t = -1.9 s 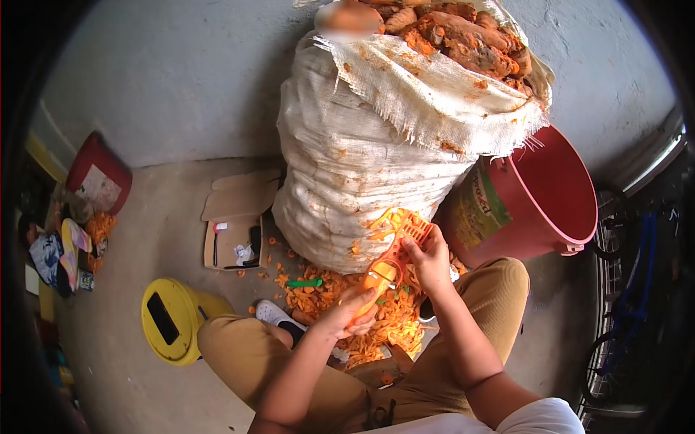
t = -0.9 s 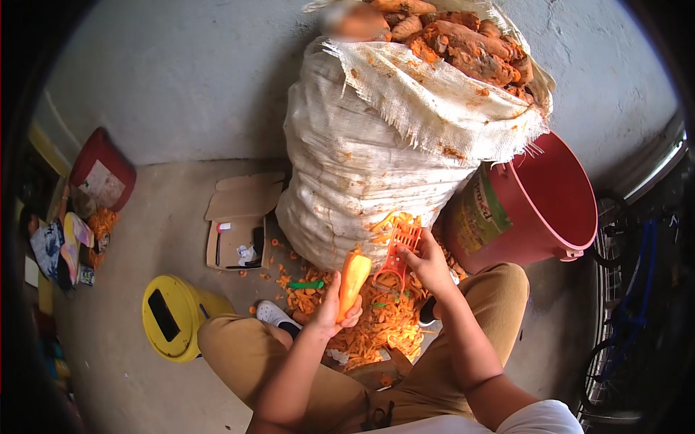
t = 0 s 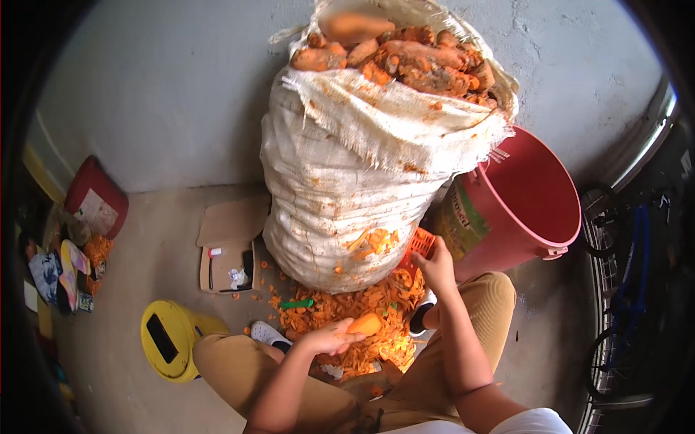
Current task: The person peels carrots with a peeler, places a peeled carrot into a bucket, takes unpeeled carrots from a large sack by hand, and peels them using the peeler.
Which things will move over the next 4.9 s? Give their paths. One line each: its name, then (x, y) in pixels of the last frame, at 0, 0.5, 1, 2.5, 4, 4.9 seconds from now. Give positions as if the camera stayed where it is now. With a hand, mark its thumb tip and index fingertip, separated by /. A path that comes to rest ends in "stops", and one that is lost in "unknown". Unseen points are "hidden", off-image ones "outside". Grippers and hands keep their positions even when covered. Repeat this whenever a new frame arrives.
orange plastic peeler: (417, 250) (411, 257) (406, 264) (383, 255) (378, 249) hidden
short peeled carrot: (362, 327) (573, 170) hidden hidden hidden hidden
thick broken carrot: hidden hidden hidden outside (377, 10) hidden
left hand: (365, 337)/(357, 336) (582, 163)/(565, 133) outside/(409, 2) outside outside/(402, 7) (418, 39)/(414, 43)
right hand: (415, 252)/(425, 244) (399, 275)/(399, 259) (407, 265)/(400, 259) (386, 254)/(375, 246) (372, 239)/(370, 245) unknown

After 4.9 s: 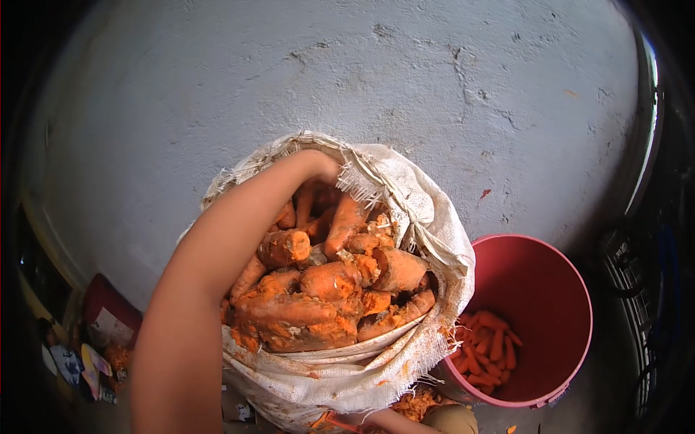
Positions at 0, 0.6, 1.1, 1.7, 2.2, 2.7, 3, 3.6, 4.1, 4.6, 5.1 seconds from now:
orange plastic peeler: hidden hidden hidden hidden (338, 433) (334, 427) (338, 424) (339, 423) (335, 424) (341, 427) outside
long tapered carrot: (240, 237) (240, 237) (240, 237) (240, 237) (240, 237) (240, 237) (240, 237) (240, 237) (240, 237) (200, 284) (228, 334)
stubby unpeeled carrot: hidden hidden hidden (278, 181) (255, 213) hidden hidden hidden hidden (239, 231) (239, 231)
round-ended unpeeled carrot: hidden hidden hidden hidden hidden hidden hidden hidden (296, 171) (244, 198) (244, 198)
left hand: (339, 189)/(340, 190) (329, 193)/(330, 188) (326, 196)/(325, 190) (278, 172)/(283, 189) (235, 209)/(241, 180) (319, 184)/(316, 176) (317, 188)/(315, 186) (316, 183)/(308, 184) (292, 191)/(282, 177) (162, 313)/(157, 292) (202, 364)/(230, 365)

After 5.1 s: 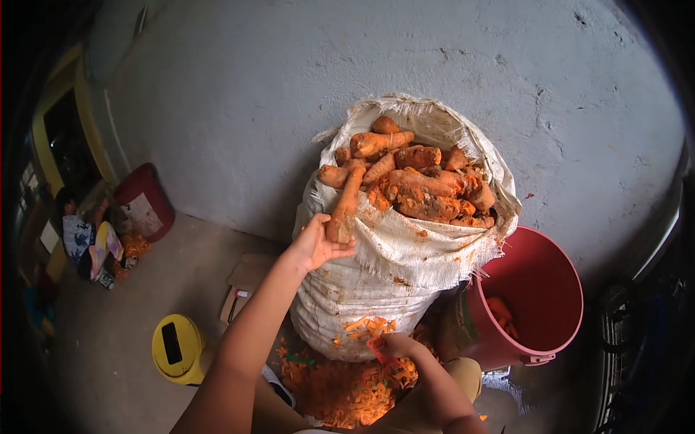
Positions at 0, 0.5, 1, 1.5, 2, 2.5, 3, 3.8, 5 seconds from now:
orange plastic peeler: (379, 348) (383, 350) (332, 347) (325, 365) (330, 371) (357, 355) (343, 359) (335, 362) (337, 362)
long tapered carrot: (345, 206) (331, 260) (334, 333) (331, 354) (330, 360) (322, 365) (327, 363) (327, 367) (322, 381)
left hand: (328, 214)/(347, 224) (300, 260)/(330, 278) (300, 338)/(323, 349) (300, 357)/(320, 366) (301, 361)/(320, 377) (298, 362)/(318, 380) (302, 362)/(319, 377) (302, 362)/(320, 378) (308, 372)/(321, 382)
right hand: (380, 351)/(377, 343) (388, 343)/(387, 337) (341, 343)/(344, 336) (331, 359)/(335, 354) (334, 363)/(338, 357) (365, 353)/(373, 341) (350, 354)/(357, 347) (341, 357)/(347, 352) (342, 355)/(351, 347)

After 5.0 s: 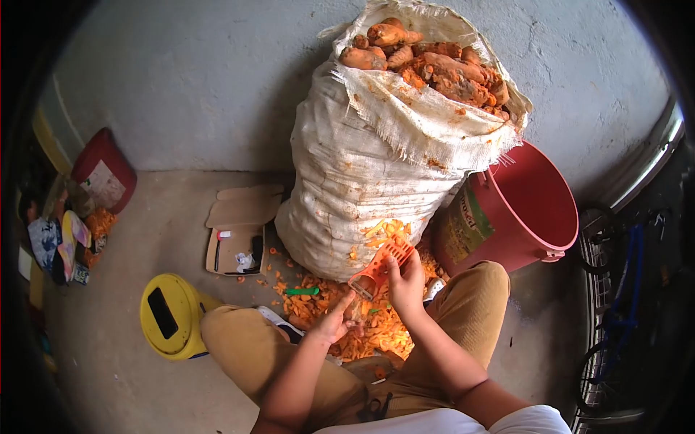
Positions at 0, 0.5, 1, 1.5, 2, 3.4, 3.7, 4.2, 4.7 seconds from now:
orange plastic peeler: (382, 267) (382, 262) (384, 254) (427, 225) (436, 222) (418, 219) (385, 255) (412, 232) (405, 249)
long tapered carrot: (357, 301) (359, 293) (360, 290) (367, 284) (367, 284) (365, 284) (359, 298) (362, 283) (357, 279)
left hand: (348, 290)/(363, 299) (360, 299)/(365, 294) (364, 302)/(357, 287) (368, 306)/(352, 293) (368, 306)/(348, 289) (340, 288)/(371, 305) (345, 291)/(371, 307) (341, 291)/(371, 306) (375, 303)/(347, 282)
right hand: (389, 256)/(395, 246) (389, 253)/(393, 240) (390, 250)/(395, 245) (431, 218)/(436, 216) (444, 214)/(447, 213) (425, 213)/(424, 207) (393, 247)/(394, 234) (421, 223)/(421, 209) (414, 238)/(414, 232)

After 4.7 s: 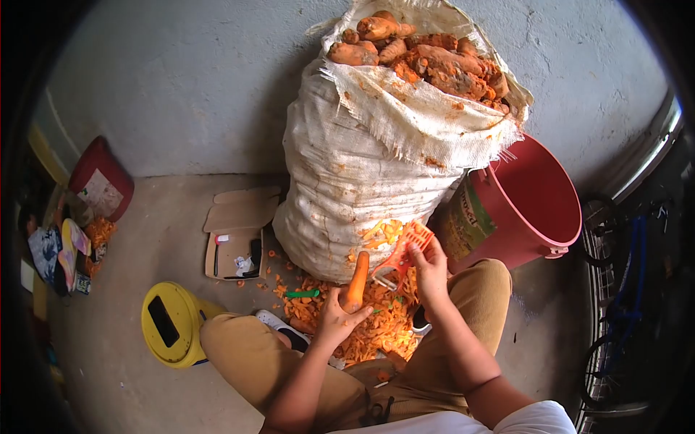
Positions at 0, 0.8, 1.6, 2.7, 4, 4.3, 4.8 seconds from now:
orange plastic peeler: (403, 253) (367, 276) (367, 282) (400, 245) (403, 242) (449, 216) (434, 218)
long tapered carrot: (355, 284) (349, 285) (353, 269) (354, 279) (365, 289) (369, 288) (364, 290)
left hand: (374, 309)/(345, 287) (354, 297)/(338, 280) (355, 296)/(334, 280) (347, 298)/(356, 288) (358, 309)/(360, 295) (360, 313)/(360, 296) (335, 296)/(373, 302)
right hand: (412, 242)/(412, 235) (375, 263)/(366, 260) (372, 270)/(358, 261) (403, 241)/(404, 236) (404, 244)/(414, 223) (451, 210)/(459, 206) (434, 215)/(442, 205)

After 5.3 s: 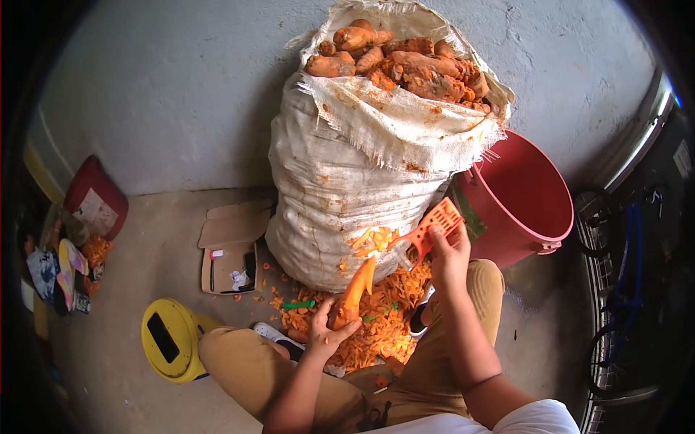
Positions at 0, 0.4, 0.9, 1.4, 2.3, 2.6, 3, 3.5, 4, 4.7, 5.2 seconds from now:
orange plastic peeler: (430, 230) (451, 213) (448, 223) (415, 249) (371, 304) (370, 301) (381, 273) (409, 235) (418, 231) (434, 228) (374, 265)
long tapered carrot: (352, 294) (359, 302) (359, 302) (362, 303) (351, 307) (349, 307) (360, 307) (363, 308) (358, 304) stops
left hand: (357, 323)/(344, 296) (356, 324)/(341, 298) (355, 322)/(339, 300) (358, 322)/(342, 300) (354, 311)/(352, 286) (356, 321)/(348, 290) (365, 320)/(364, 310) (364, 326)/(358, 325) (362, 325)/(364, 325) (359, 327)/(367, 318) (351, 319)/(357, 323)
right hand: (433, 227)/(437, 215) (447, 211)/(457, 198) (452, 215)/(459, 206) (421, 240)/(421, 228) (377, 295)/(366, 294) (380, 289)/(371, 284) (381, 269)/(390, 253) (406, 238)/(415, 225) (409, 236)/(418, 220) (434, 226)/(442, 214) (376, 262)/(385, 245)

